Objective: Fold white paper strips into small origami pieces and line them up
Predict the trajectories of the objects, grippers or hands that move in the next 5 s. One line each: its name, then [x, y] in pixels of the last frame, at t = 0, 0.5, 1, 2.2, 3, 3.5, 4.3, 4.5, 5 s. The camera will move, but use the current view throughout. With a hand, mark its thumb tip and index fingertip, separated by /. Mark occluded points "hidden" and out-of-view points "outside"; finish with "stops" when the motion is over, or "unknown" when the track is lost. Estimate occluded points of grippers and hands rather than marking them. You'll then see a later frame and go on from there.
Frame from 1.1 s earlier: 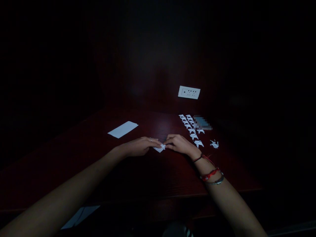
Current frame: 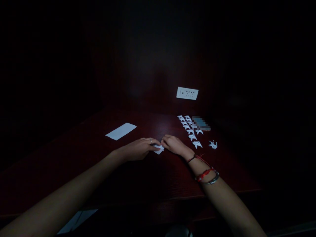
right hand: [162, 143]/[163, 144] [161, 143]/[163, 144] [165, 145]/[161, 146] [167, 146]/[162, 148] [168, 146]/[162, 147] [168, 144]/[162, 144] [164, 148]/[162, 147] stops

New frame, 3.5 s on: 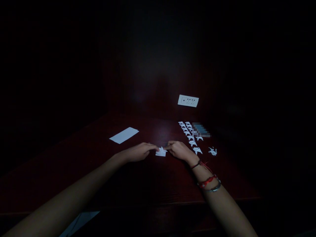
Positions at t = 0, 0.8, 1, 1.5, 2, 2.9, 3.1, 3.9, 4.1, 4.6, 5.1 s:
left hand: [149, 151]/[161, 152] [150, 151]/[160, 151] [153, 153]/[161, 153] [152, 155]/[161, 154] [151, 155]/[161, 155] [150, 155]/[162, 154] [150, 154]/[162, 154] [150, 154]/[161, 154] [149, 154]/[162, 154] [149, 156]/[162, 153] [153, 158]/[162, 154]
right hand: [170, 149]/[163, 149] [165, 153]/[163, 153] [166, 153]/[163, 152] [164, 154]/[162, 154] [166, 151]/[164, 152] [165, 151]/[165, 152] [168, 151]/[162, 151] [171, 151]/[162, 152] [169, 152]/[160, 153] [168, 150]/[162, 149] [164, 152]/[163, 152]

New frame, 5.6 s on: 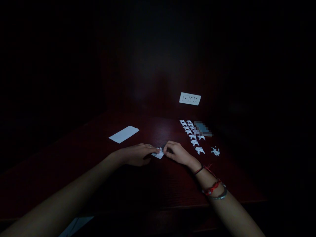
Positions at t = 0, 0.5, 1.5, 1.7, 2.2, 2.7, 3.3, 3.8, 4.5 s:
small white folded origami paper: [159, 153] [158, 153] [158, 153] [159, 154] [159, 154] [158, 154] [158, 154] [159, 146] [165, 150]
left hand: [150, 160]/[161, 151] [148, 159]/[161, 153] [148, 157]/[162, 155] [148, 156]/[162, 155] [146, 155]/[162, 155] [146, 155]/[162, 155] [155, 156]/[157, 154] [155, 140]/[157, 129] [159, 156]/[164, 152]

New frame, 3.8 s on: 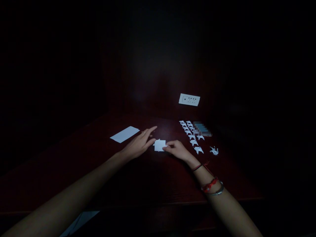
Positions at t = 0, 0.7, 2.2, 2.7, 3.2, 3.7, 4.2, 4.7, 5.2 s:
left hand: [156, 140]/[157, 130] [159, 156]/[165, 151] [156, 154]/[166, 153] [149, 153]/[164, 154] [148, 153]/[163, 154] [146, 153]/[162, 155] [147, 151]/[161, 153] [146, 153]/[162, 150] [146, 153]/[160, 154]
right hand: [164, 149]/[165, 152] [166, 155]/[164, 150] [166, 150]/[166, 151] [169, 153]/[167, 155] [170, 154]/[163, 156] [174, 153]/[167, 154] [171, 156]/[161, 155] [170, 156]/[158, 153] [174, 154]/[167, 156]

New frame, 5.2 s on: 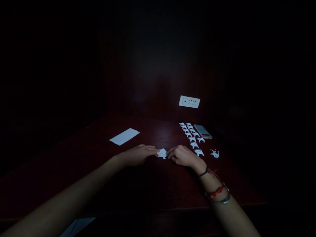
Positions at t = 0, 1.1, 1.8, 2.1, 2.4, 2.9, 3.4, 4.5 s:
left hand: [145, 155]/[160, 156] [151, 157]/[164, 156] [148, 158]/[163, 157] [149, 159]/[163, 157] [150, 161]/[163, 158] [146, 157]/[162, 158] [146, 157]/[162, 158] [148, 157]/[161, 158]
right hand: [174, 156]/[167, 158] [164, 152]/[165, 153] [164, 155]/[163, 156] [163, 153]/[164, 155] [163, 153]/[164, 154] [168, 155]/[163, 156] [169, 157]/[160, 157] unknown

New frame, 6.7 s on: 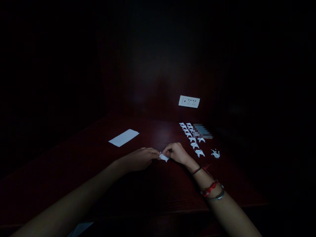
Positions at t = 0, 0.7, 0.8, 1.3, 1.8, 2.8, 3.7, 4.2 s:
small white folded origami paper: [163, 157] [163, 158] [163, 158] [163, 157] [163, 157] [162, 157] [160, 152] [159, 149]
left hand: [150, 161]/[162, 160] [150, 161]/[162, 159] [151, 162]/[162, 159] [153, 164]/[164, 158] [152, 164]/[164, 157] [158, 161]/[162, 162] [158, 149]/[160, 148] [159, 148]/[159, 149]
right hand: [167, 153]/[162, 154] [166, 154]/[164, 156] [166, 154]/[164, 155] [168, 155]/[165, 154] [169, 156]/[163, 153] [166, 153]/[165, 152] [165, 149]/[164, 149] [163, 148]/[162, 148]

